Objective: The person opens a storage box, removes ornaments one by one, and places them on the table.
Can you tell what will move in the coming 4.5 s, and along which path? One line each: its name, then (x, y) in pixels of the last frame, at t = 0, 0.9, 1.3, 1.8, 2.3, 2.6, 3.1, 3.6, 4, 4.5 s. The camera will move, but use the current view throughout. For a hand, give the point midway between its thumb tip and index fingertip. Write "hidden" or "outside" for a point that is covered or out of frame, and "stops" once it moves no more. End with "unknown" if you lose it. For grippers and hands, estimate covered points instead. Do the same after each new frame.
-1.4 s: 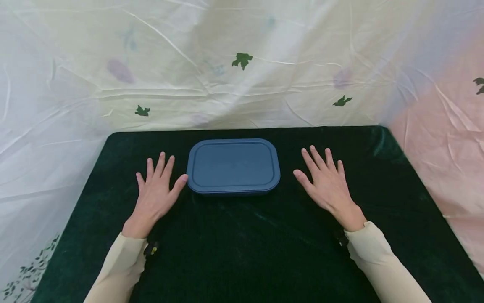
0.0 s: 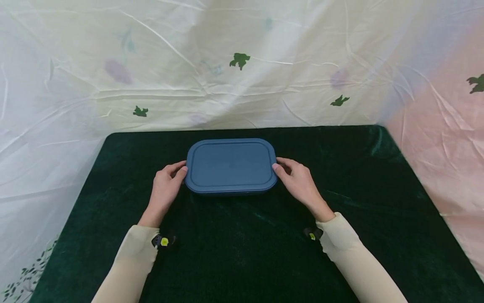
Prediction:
blue box lid: (231, 165) (232, 162) (232, 160) (239, 159) (258, 160) (268, 158) (286, 159) (300, 159) (313, 158) (325, 158)
left hand: (187, 162) (187, 161) (187, 160) (192, 159) (208, 161) (220, 160) (239, 163) (254, 161) (266, 160) (278, 159)
right hand: (276, 161) (277, 159) (278, 157) (288, 156) (306, 156) (319, 157) (335, 158) (350, 158) (364, 159) (376, 161)

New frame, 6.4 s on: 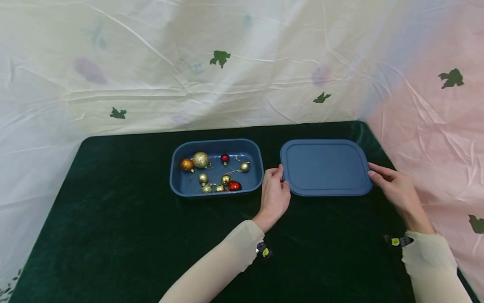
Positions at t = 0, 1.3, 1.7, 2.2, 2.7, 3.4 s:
left hand: (286, 171) (282, 171) (283, 171) (292, 175) (301, 178) (293, 182)
right hand: (369, 168) (358, 168) (358, 168) (360, 168) (359, 168) (332, 165)

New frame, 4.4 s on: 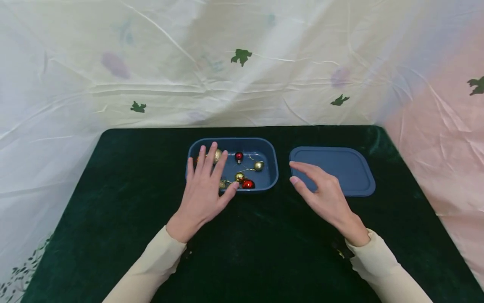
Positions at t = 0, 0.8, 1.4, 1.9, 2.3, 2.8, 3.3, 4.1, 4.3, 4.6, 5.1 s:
shiny red ball ornament: (248, 184) (248, 184) (248, 184) (247, 184) (247, 184) (247, 180) (252, 175) (271, 181) (275, 185) (279, 191) (279, 200)
left hand: (234, 167) (197, 160) (198, 162) unknown
right hand: (292, 172) (253, 173) (245, 177) (245, 183) (245, 184) (246, 182) (252, 177) (272, 182) (276, 185) (281, 191) (281, 200)

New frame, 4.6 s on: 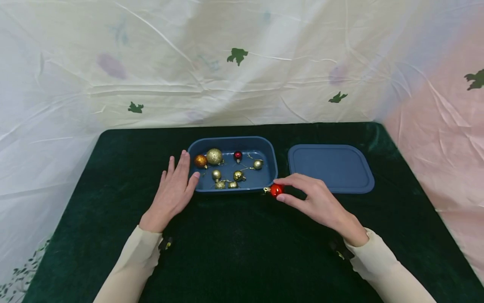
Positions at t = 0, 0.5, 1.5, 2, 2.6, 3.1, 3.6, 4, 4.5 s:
shiny red ball ornament: (276, 190) (277, 199) (273, 208) stops
right hand: (278, 190) (278, 199) (271, 207) (270, 208) (270, 207) (277, 192) (271, 170) (263, 161) (257, 162)

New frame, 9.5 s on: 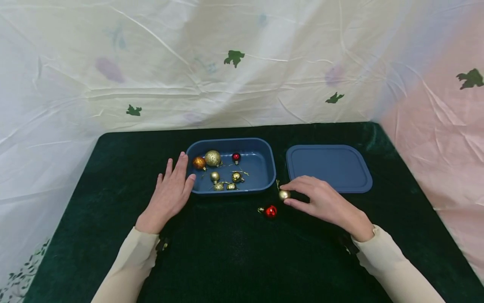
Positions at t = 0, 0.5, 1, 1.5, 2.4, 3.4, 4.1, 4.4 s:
small pale gold ball ornament: (284, 194) (285, 201) (284, 205) (284, 208) stops
right hand: (284, 198) (285, 203) (284, 207) (283, 209) (287, 200) (259, 175) (242, 170) (237, 171)

